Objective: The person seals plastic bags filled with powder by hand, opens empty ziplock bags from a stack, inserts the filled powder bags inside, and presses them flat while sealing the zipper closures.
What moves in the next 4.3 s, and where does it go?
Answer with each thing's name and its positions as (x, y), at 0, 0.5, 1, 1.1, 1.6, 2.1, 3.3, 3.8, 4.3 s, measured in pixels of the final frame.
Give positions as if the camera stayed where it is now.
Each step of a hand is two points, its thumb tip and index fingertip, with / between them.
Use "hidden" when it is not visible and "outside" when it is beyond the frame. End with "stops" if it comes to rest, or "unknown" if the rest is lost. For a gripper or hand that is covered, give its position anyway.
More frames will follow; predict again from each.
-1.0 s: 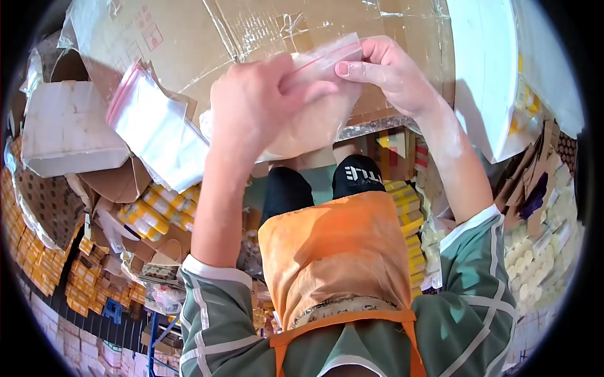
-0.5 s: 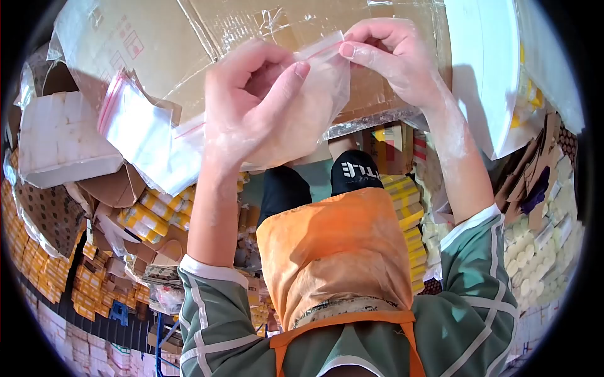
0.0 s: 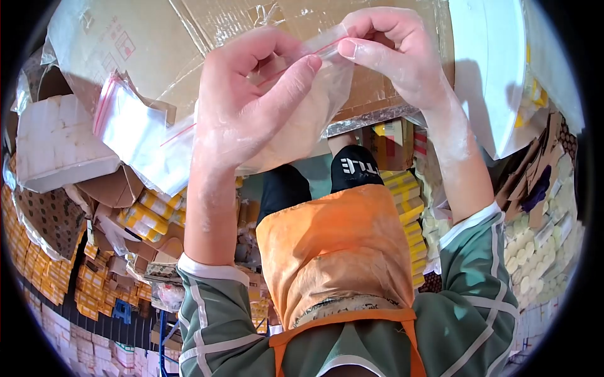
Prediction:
clear ziplock bag holding a cream powder packet: (293, 123) (294, 119) (287, 110) (278, 112) (267, 116) (280, 117) (262, 114) (246, 117) (229, 120)
left hand: (311, 65)/(300, 68) (311, 63)/(303, 68) (270, 79)/(263, 83) (266, 82)/(258, 86) (253, 100)/(241, 93) (277, 88)/(269, 88) (247, 96)/(237, 95) (205, 132)/(196, 134) (160, 169)/(154, 175)
right hand: (346, 48)/(346, 47) (329, 50)/(336, 55) (311, 67)/(330, 75) (306, 65)/(320, 70) (292, 82)/(303, 78) (308, 78)/(322, 71) (278, 70)/(285, 68) (327, 42)/(331, 44) (372, 14)/(370, 8)

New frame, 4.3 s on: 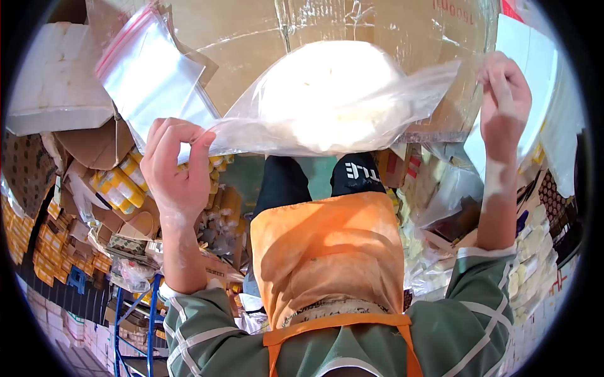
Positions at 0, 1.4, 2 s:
clear ziplock bag holding a cream powder packet: (328, 102) (305, 19) (338, 52)
left hand: (208, 131)/(199, 137) (311, 22)/outside (325, 77)/(305, 77)
right hand: (485, 75)/(481, 68) (306, 9)/outside (365, 53)/(393, 22)

